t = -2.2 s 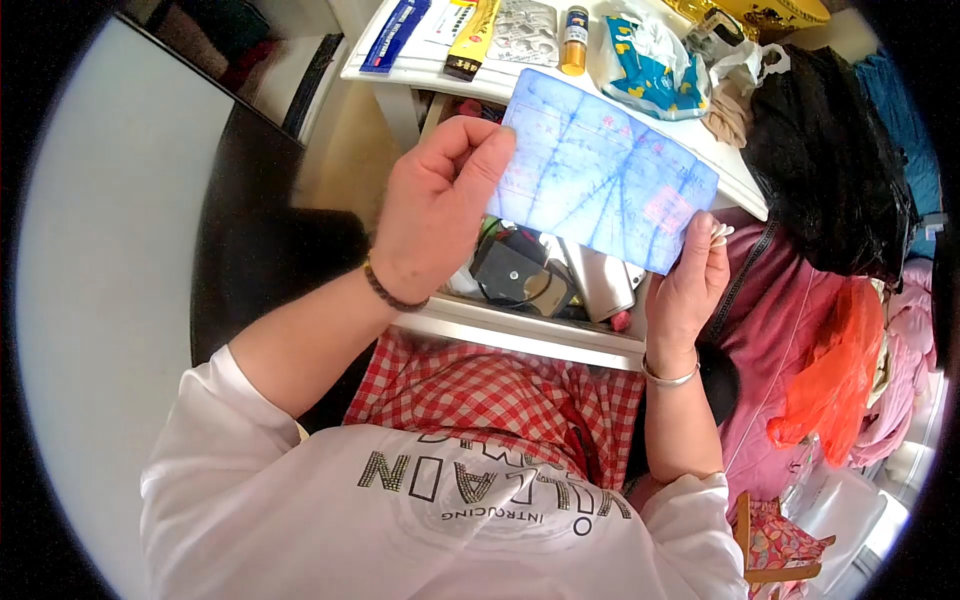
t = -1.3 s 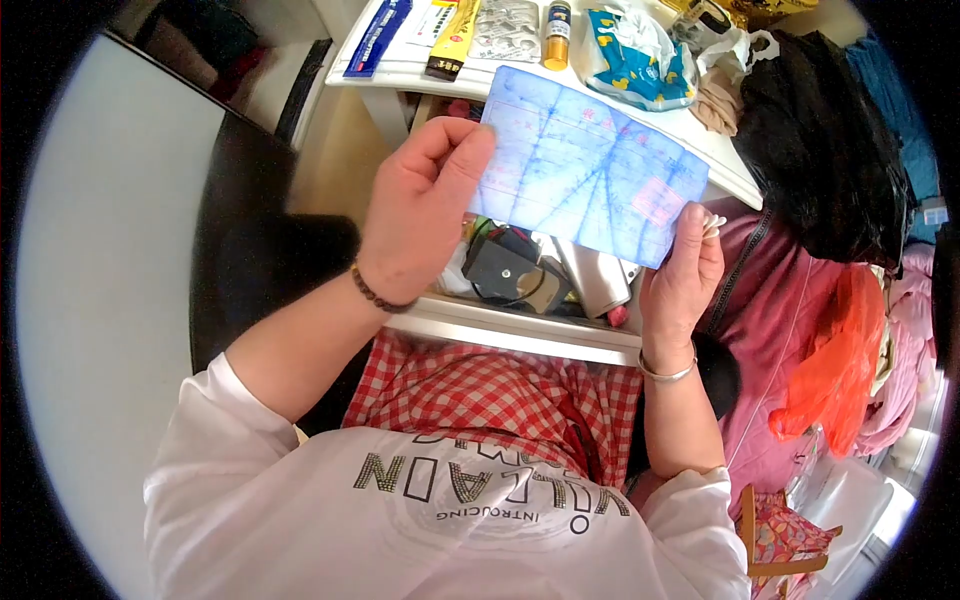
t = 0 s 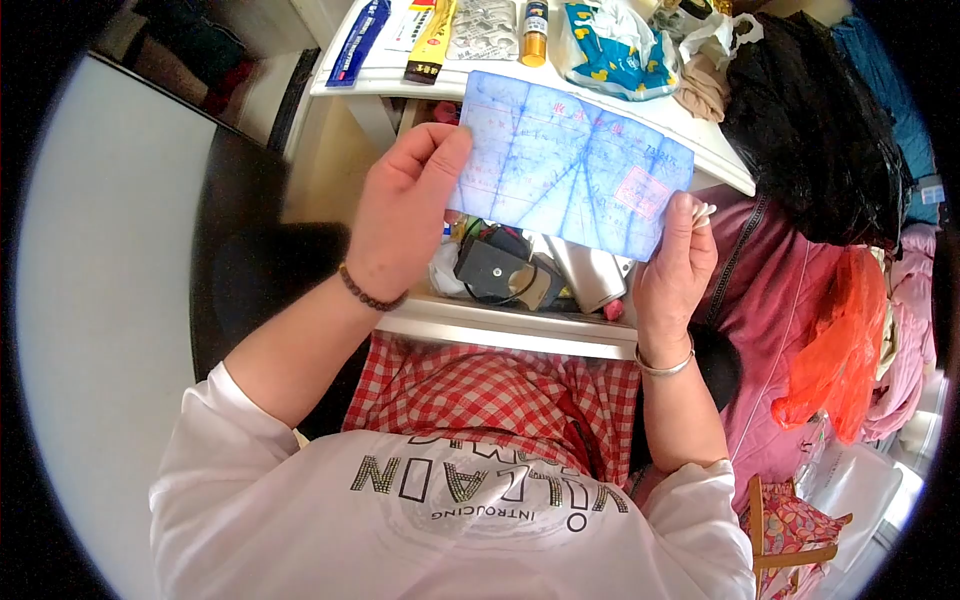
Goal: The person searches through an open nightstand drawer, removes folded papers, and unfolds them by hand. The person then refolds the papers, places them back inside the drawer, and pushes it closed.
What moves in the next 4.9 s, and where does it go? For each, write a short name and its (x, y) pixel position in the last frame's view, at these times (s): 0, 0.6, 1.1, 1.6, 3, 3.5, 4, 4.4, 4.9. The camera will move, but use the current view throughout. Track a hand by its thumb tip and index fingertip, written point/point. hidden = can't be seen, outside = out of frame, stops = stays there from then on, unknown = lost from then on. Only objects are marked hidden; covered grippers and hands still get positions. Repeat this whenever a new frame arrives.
blue creased paper receipt: (571, 165) (569, 161) (604, 112) (617, 129) (605, 136) (608, 139) (608, 139) (600, 142) (599, 140)
small bunch of cotton swabs: (703, 214) (707, 204) (727, 156) (738, 179) (732, 184) stops
left hand: (458, 137)/(477, 148) (499, 147)/(512, 135) (536, 98)/(551, 85) (545, 103)/(564, 100) (520, 103)/(543, 107) stops
right hand: (685, 205)/(664, 199) (685, 200)/(662, 194) (699, 146)/(675, 137) (717, 156)/(695, 160) (713, 161)/(686, 169) (719, 172)/(689, 162) (723, 168)/(689, 168) (719, 173)/(687, 156) (713, 173)/(682, 160)

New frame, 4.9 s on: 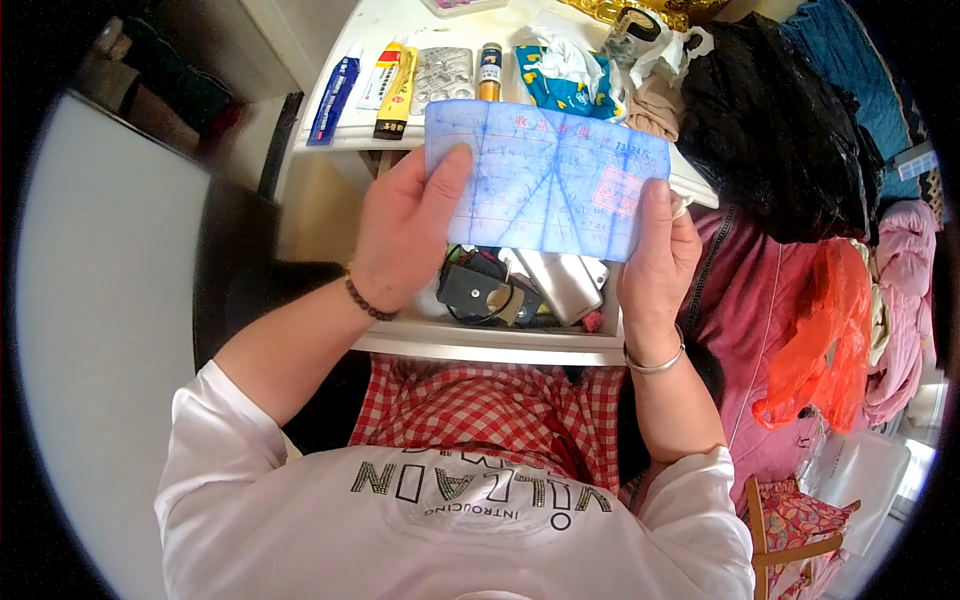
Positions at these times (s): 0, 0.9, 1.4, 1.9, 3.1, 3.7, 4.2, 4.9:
blue creased paper receipt: (546, 178) (541, 180) (540, 180) (537, 179) (540, 179) (540, 179) (537, 172) (543, 147)
small bunch of cotton swabs: (679, 206) (674, 205) (672, 205) (670, 204) (670, 204) (668, 202) (661, 199) (653, 194)
right hand: (660, 194)/(630, 185) (652, 193)/(624, 190) (649, 192)/(621, 186) (648, 190)/(617, 184) (648, 191)/(619, 180) (646, 186)/(613, 192) (635, 183)/(609, 186) (624, 184)/(606, 178)

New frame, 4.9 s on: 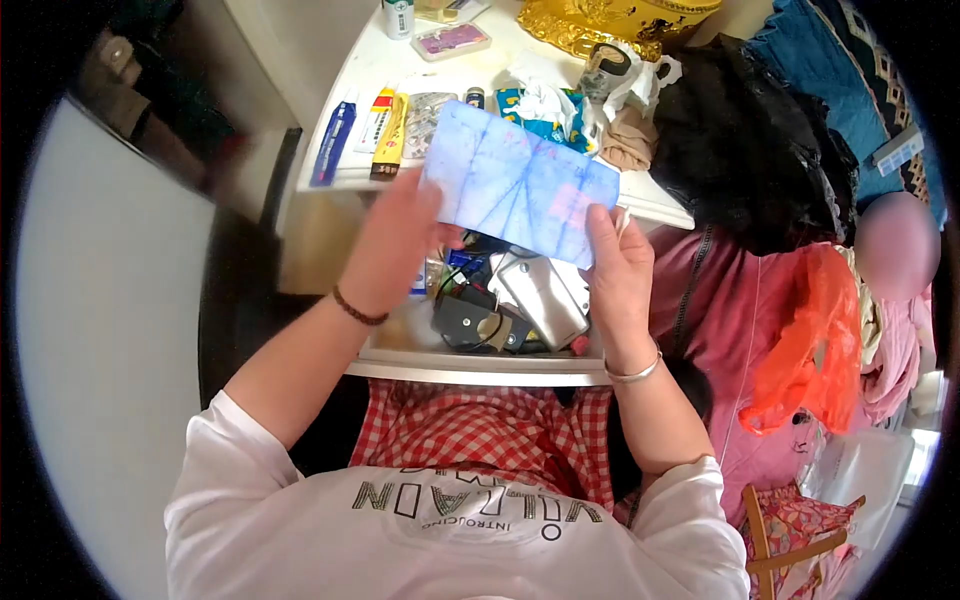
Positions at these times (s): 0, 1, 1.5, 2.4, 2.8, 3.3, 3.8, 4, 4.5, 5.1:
blue creased paper receipt: (521, 183) (437, 171) (435, 172) (355, 138) (391, 152) (450, 155) (478, 142) stops
white drawer with phones and key pouch: (486, 312) (486, 312) (486, 312) (476, 273) (504, 230) (558, 209) stops
white drawer with red packets: hidden hidden hidden hidden hidden (542, 250) (542, 250) (540, 248) (505, 264) (510, 277)
small bunch of cotton swabs: (622, 219) (571, 216) (587, 219) (508, 316) (562, 248) (478, 264) (493, 276) (487, 264) (492, 320) hidden
left hand: (441, 198)/(451, 190) (439, 198)/(444, 192) (428, 191)/(434, 174) (356, 160)/(374, 154) (391, 183)/(401, 172) (445, 182)/(451, 169) (474, 174)/(477, 161) (469, 164)/(480, 177) (473, 166)/(474, 159) (463, 176)/(466, 160)
right hand: (595, 212)/(579, 208) (563, 221)/(545, 225) (579, 217)/(561, 227) (507, 328)/(515, 325) (550, 257)/(555, 258) (485, 272)/(484, 265) (505, 255)/(494, 253) (503, 243)/(498, 241) (506, 297)/(497, 297) (533, 268)/(533, 261)

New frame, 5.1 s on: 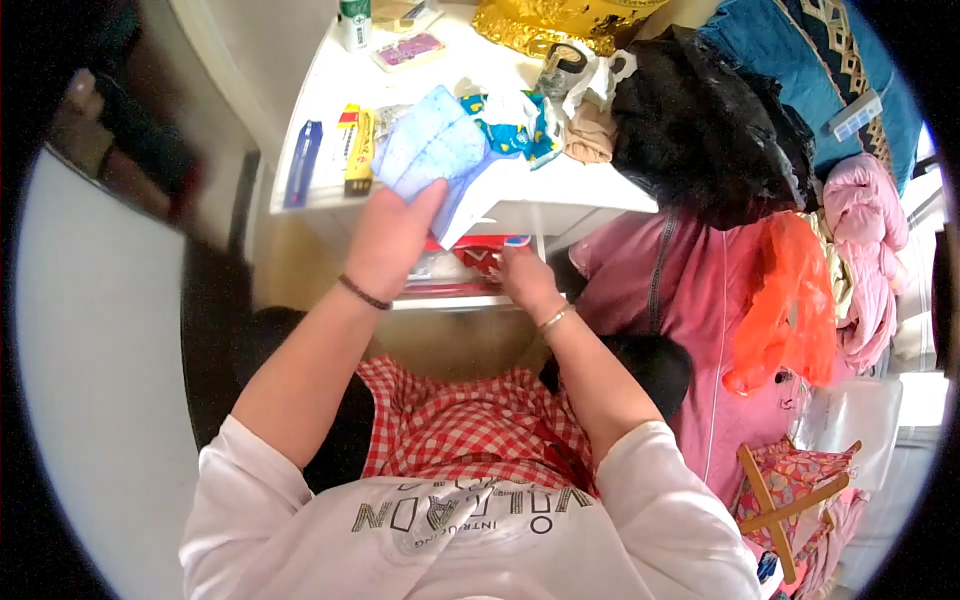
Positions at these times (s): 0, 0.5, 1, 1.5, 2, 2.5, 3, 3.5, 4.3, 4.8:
blue creased paper receipt: (444, 157) (461, 164) (503, 174) (504, 167) (501, 168) (479, 189) (528, 262) (494, 244) (531, 274) (480, 270)
blue creased paper receipt: hidden hidden hidden hidden (796, 101) (611, 144) (538, 179) (537, 181) (560, 209) (571, 185)
left hand: (436, 187)/(435, 171) (454, 189)/(456, 176) (495, 193)/(496, 183) (498, 183)/(499, 170) (495, 187)/(495, 170) (485, 209)/(494, 166) (502, 241)/(524, 217) (484, 222)/(492, 206) (504, 255)/(504, 247) (466, 230)/(487, 239)
right hand: (506, 266)/(505, 259) (484, 311)/(488, 308) (483, 288)/(477, 270) (815, 140)/(811, 139) (819, 117)/(817, 118) (653, 159)/(651, 189) (574, 198)/(565, 214) (569, 205)/(563, 211) (586, 221)/(592, 184) (606, 196)/(617, 162)

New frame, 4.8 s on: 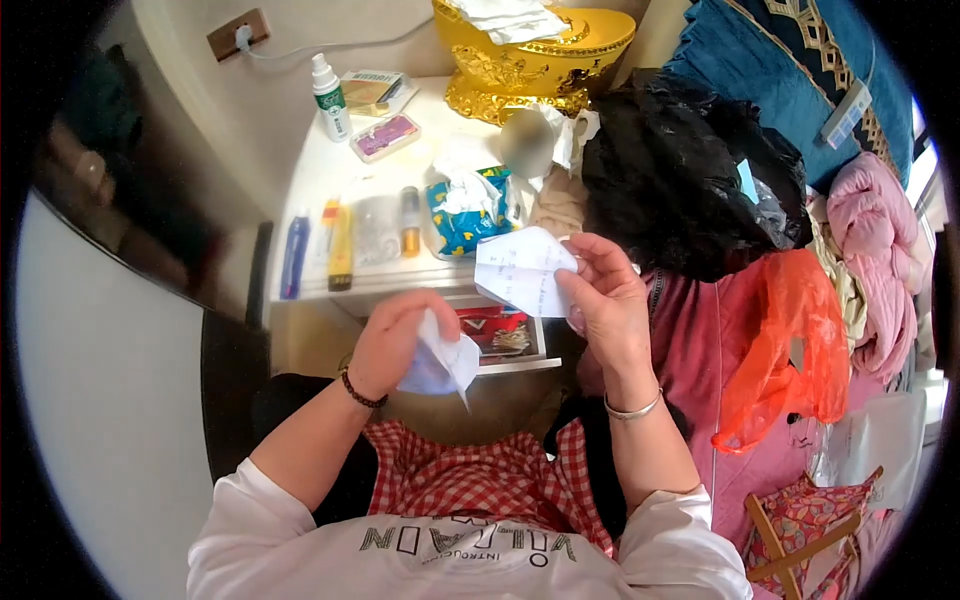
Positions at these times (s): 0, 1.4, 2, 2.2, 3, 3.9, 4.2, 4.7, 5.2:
blue creased paper receipt: (441, 360) (445, 375) (449, 377) (446, 373) (446, 392) (450, 393) (446, 407) (430, 376) (406, 368)
blue creased paper receipt: (526, 270) (498, 286) (477, 279) (467, 278) (477, 300) (489, 312) (494, 307) (478, 281) (462, 250)
left hand: (428, 324)/(446, 332) (459, 311)/(467, 318) (461, 309)/(453, 329) (459, 311)/(453, 329) (473, 324)/(471, 312) (463, 330)/(476, 304) (479, 346)/(483, 313) (420, 292)/(437, 291) (373, 279)/(392, 285)
right hand: (562, 277)/(573, 239) (526, 282)/(527, 283) (486, 337)/(489, 296) (488, 337)/(484, 306) (483, 339)/(503, 343) (488, 326)/(484, 324) (492, 326)/(486, 322) (527, 313)/(522, 313) (548, 291)/(547, 297)

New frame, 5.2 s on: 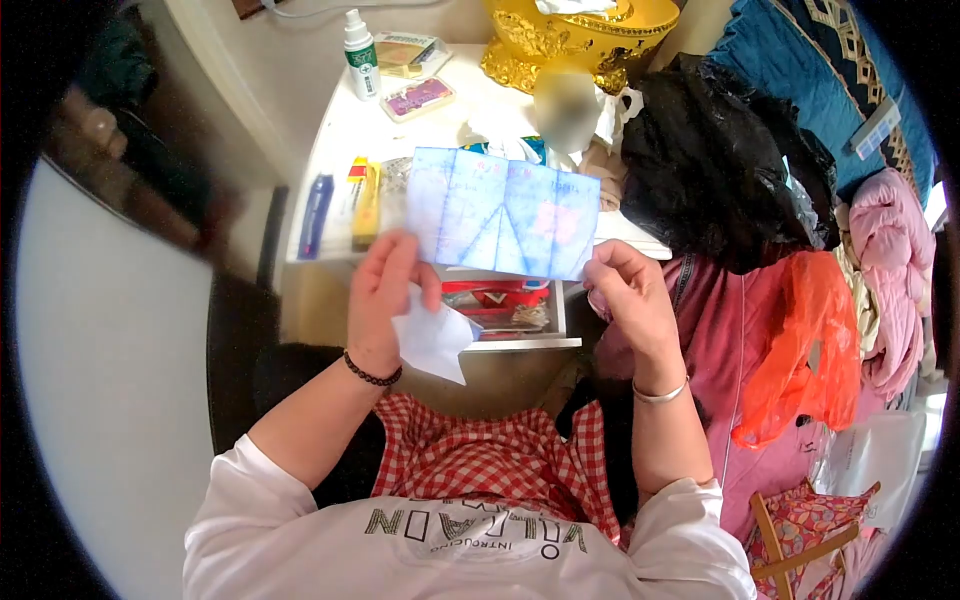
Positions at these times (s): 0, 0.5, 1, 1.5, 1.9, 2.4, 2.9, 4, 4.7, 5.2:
blue creased paper receipt: (435, 337) (436, 336) (457, 344) (493, 321) (509, 311) (585, 344) (571, 348) (522, 333) (491, 295) (496, 300)
blue creased paper receipt: (502, 214) (506, 213) (510, 225) (519, 210) (505, 203) (522, 251) (543, 267) (476, 290) (465, 258) (498, 254)
left hand: (405, 240)/(424, 248) (409, 245)/(424, 249) (440, 251)/(454, 253) (443, 250)/(459, 246) (451, 253)/(465, 255) (473, 270)/(483, 287) (504, 307)/(508, 303) (489, 289)/(491, 279) (423, 252)/(434, 241) (432, 250)/(430, 237)
right hand: (589, 266)/(586, 271) (584, 268)/(581, 268) (478, 381)/(498, 336) (548, 286)/(541, 284) (573, 263)/(565, 260) (589, 272)/(591, 239) (566, 283)/(576, 279) (525, 315)/(531, 299) (554, 302)/(555, 297) (555, 283)/(558, 278)

